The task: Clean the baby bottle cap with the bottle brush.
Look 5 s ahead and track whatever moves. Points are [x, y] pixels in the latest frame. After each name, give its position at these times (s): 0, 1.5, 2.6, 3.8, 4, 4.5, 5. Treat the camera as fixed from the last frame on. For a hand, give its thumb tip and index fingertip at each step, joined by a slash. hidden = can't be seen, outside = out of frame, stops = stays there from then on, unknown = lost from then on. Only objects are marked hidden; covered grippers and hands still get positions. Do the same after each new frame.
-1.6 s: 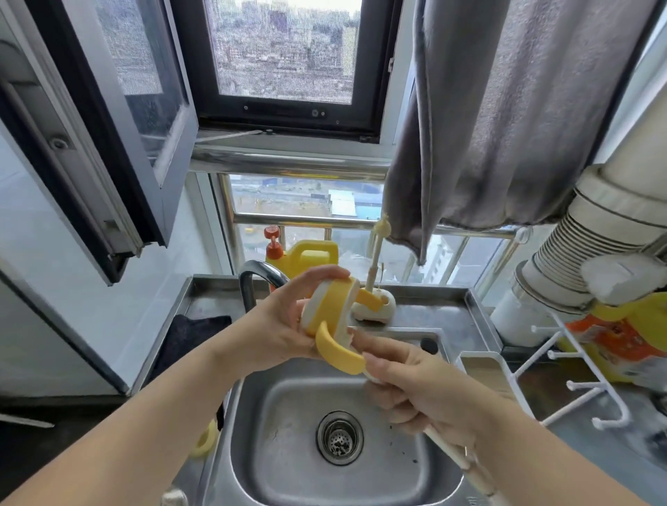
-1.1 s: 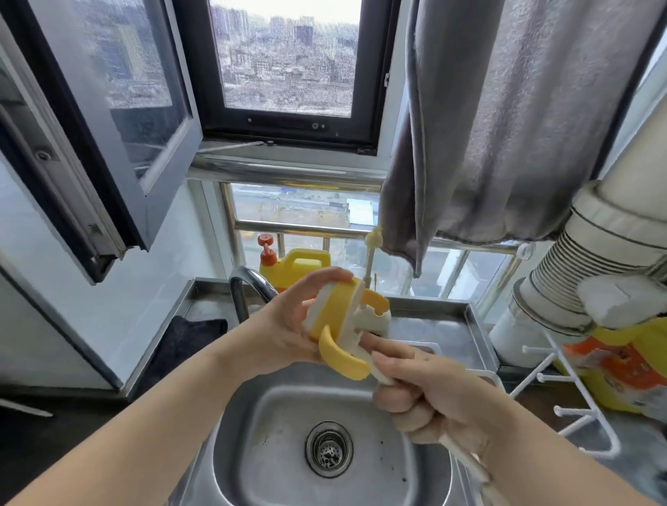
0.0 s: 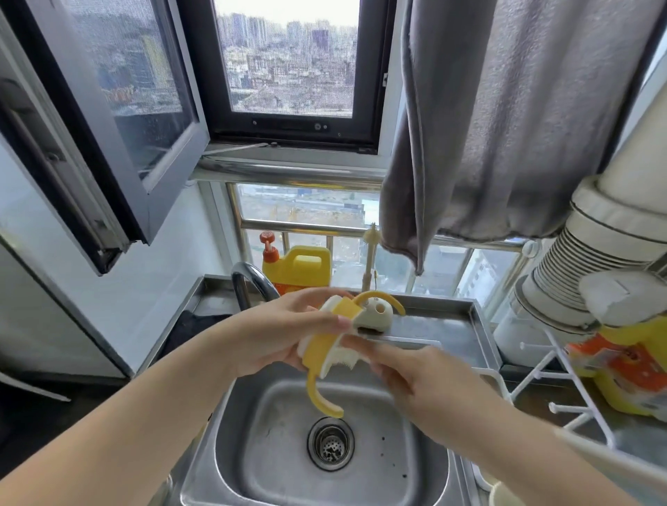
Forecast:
yellow and white bottle cap with handles: [330, 334] [316, 289] [315, 333] [317, 310] [316, 306] [315, 314] [312, 337]
long white bottle brush: [346, 355] [360, 361] [348, 365] [351, 376] [355, 373] [346, 363] [337, 361]
left hand: [355, 332]/[362, 296] [320, 320]/[338, 261] [322, 296]/[344, 295] [319, 331]/[341, 281] [321, 337]/[338, 277] [311, 368]/[333, 276] [319, 344]/[334, 302]
right hand: [375, 369]/[339, 326] [344, 331]/[327, 313] [352, 363]/[323, 337] [338, 347]/[322, 327] [343, 346]/[319, 321] [346, 355]/[324, 328] [351, 380]/[316, 363]

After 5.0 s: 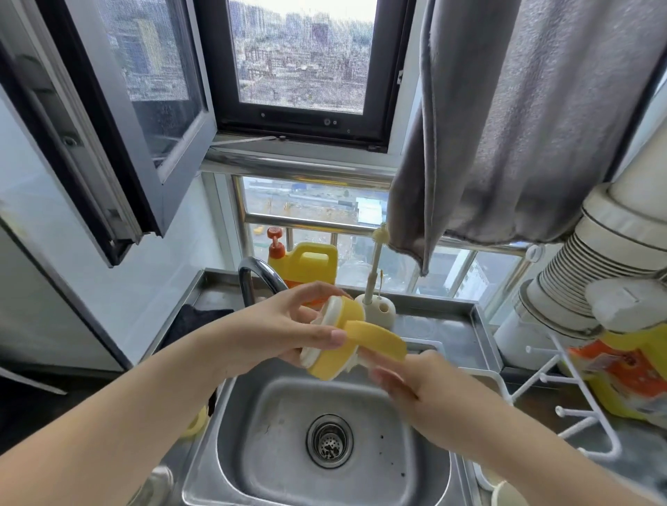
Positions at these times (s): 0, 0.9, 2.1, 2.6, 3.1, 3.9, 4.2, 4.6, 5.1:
yellow and white bottle cap with handles: [333, 337] [331, 324] [314, 347] [303, 344] [297, 340] [290, 349] [277, 351] [244, 381] [78, 390]
long white bottle brush: [356, 361] [530, 427] [345, 335] [329, 341] [355, 341] [312, 388] [303, 384] [326, 395] [234, 421]
left hand: [343, 345]/[353, 301] [339, 341]/[349, 291] [315, 333]/[324, 319] [308, 325]/[311, 318] [295, 304]/[313, 320] [287, 317]/[310, 328] [269, 321]/[292, 327] [235, 350]/[262, 364] [105, 382]/[58, 385]
right hand: [370, 381]/[335, 363] [384, 355]/[357, 333] [371, 363]/[349, 322] [361, 365]/[336, 336] [383, 366]/[357, 331] [344, 390]/[301, 369] [337, 402]/[298, 375] [318, 400]/[296, 356] [241, 423]/[210, 388]

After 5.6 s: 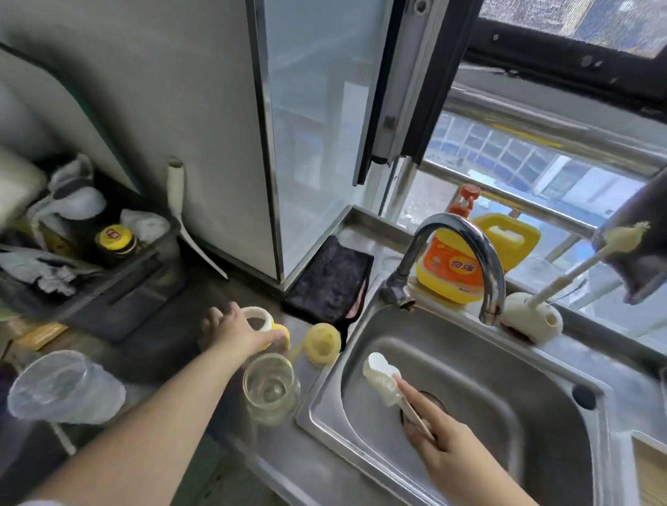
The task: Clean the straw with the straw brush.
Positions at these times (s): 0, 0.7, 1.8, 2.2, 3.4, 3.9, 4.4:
long white bottle brush: [417, 419] [432, 408] outside outside outside stops
thin straw brush: [572, 295] [572, 295] [572, 295] [572, 295] [572, 295] [577, 297] [556, 369]
left hand: [283, 327]/[234, 313] [270, 288]/[260, 268] outside outside [516, 382]/[525, 375] [454, 376]/[464, 368] [441, 377]/[447, 370]
right hand: [404, 419]/[398, 375] [418, 401]/[420, 355] outside outside [588, 341]/[583, 329] [570, 299]/[564, 297] [558, 332]/[548, 338]

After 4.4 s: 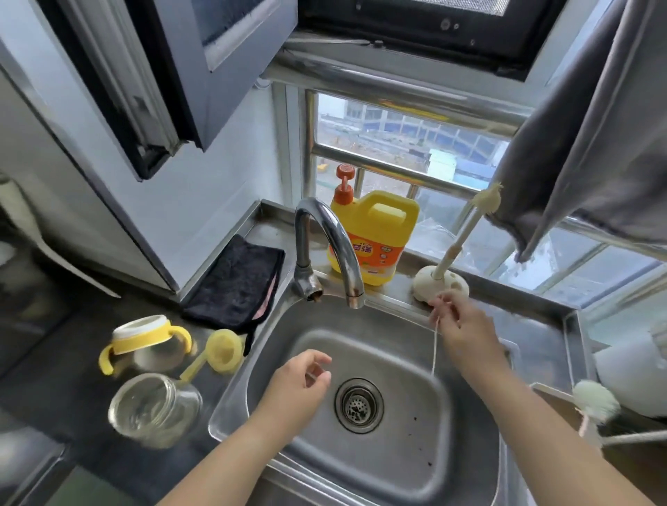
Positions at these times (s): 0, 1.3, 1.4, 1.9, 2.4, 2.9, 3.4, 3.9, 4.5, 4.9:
thin straw brush: [436, 339] [346, 208] [345, 208] [346, 206] [374, 244] [297, 347] [254, 348] [272, 357] [265, 341] [321, 389]
pale yellow straw: [194, 367] [194, 367] [194, 367] [194, 367] [194, 367] [194, 367] hidden hidden [220, 317] [291, 332]
left hand: [328, 367]/[334, 358] [340, 143]/[358, 167] [340, 139]/[357, 168] [340, 142]/[355, 170] [307, 129]/[336, 154] [239, 363]/[243, 338] [202, 363]/[186, 337] [202, 351]/[208, 342] [235, 323]/[237, 323] [301, 334]/[310, 334]
right hand: [437, 301]/[428, 308] [354, 209]/[339, 212] [353, 208]/[338, 212] [355, 207]/[340, 212] [379, 243]/[366, 247] [301, 347]/[293, 357] [259, 349]/[249, 354] [277, 359]/[268, 362] [274, 351]/[254, 355] [330, 399]/[313, 413]

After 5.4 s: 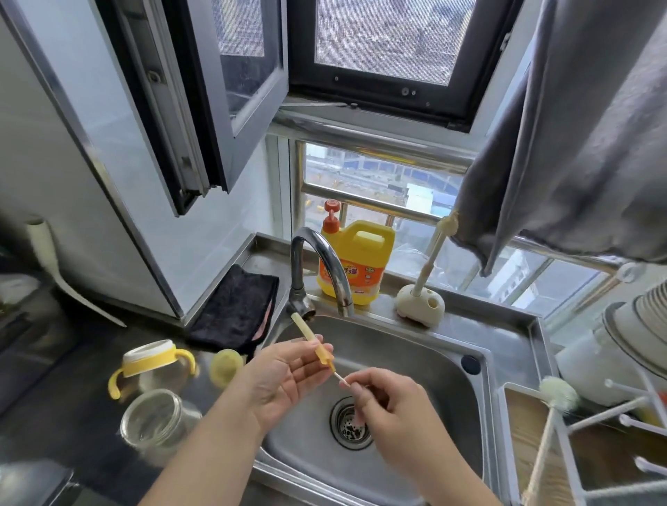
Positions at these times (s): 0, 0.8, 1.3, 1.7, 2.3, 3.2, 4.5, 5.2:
thin straw brush: [341, 379] [360, 378] [352, 370] [358, 372] [342, 383] [348, 386] [358, 365] [362, 372]
pale yellow straw: [312, 339] [336, 343] [313, 324] [330, 333] [316, 332] [326, 348] [328, 330] [336, 335]
left hand: [324, 347]/[328, 342] [351, 362]/[353, 350] [329, 339]/[336, 329] [345, 348]/[353, 339] [322, 326]/[335, 328] [331, 345]/[339, 344] [331, 328]/[341, 327] [340, 336]/[351, 334]
right hand: [350, 386]/[338, 396] [356, 375]/[354, 390] [362, 387]/[361, 403] [359, 376]/[357, 393] [345, 403]/[337, 417] [344, 387]/[342, 399] [362, 375]/[361, 388] [359, 373]/[357, 385]

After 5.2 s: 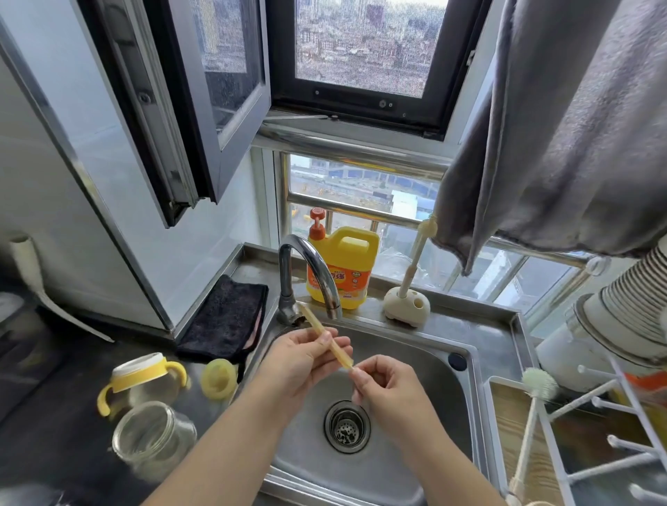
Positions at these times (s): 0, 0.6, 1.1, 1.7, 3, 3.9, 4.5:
thin straw brush: [351, 370] [339, 372] [328, 366] [333, 366] [337, 374] [337, 365] [341, 352]
pale yellow straw: [325, 336] [310, 338] [298, 325] [312, 329] [323, 335] [316, 325] [307, 317]
left hand: [329, 337]/[340, 335] [316, 337]/[324, 337] [304, 323]/[313, 322] [324, 325]/[322, 327] [328, 333]/[337, 335] [323, 327]/[332, 325] [321, 319]/[322, 321]
right hand: [348, 372]/[347, 383] [341, 380]/[342, 393] [338, 382]/[339, 392] [335, 375]/[336, 389] [335, 377]/[334, 390] [344, 377]/[330, 377] [345, 358]/[338, 367]

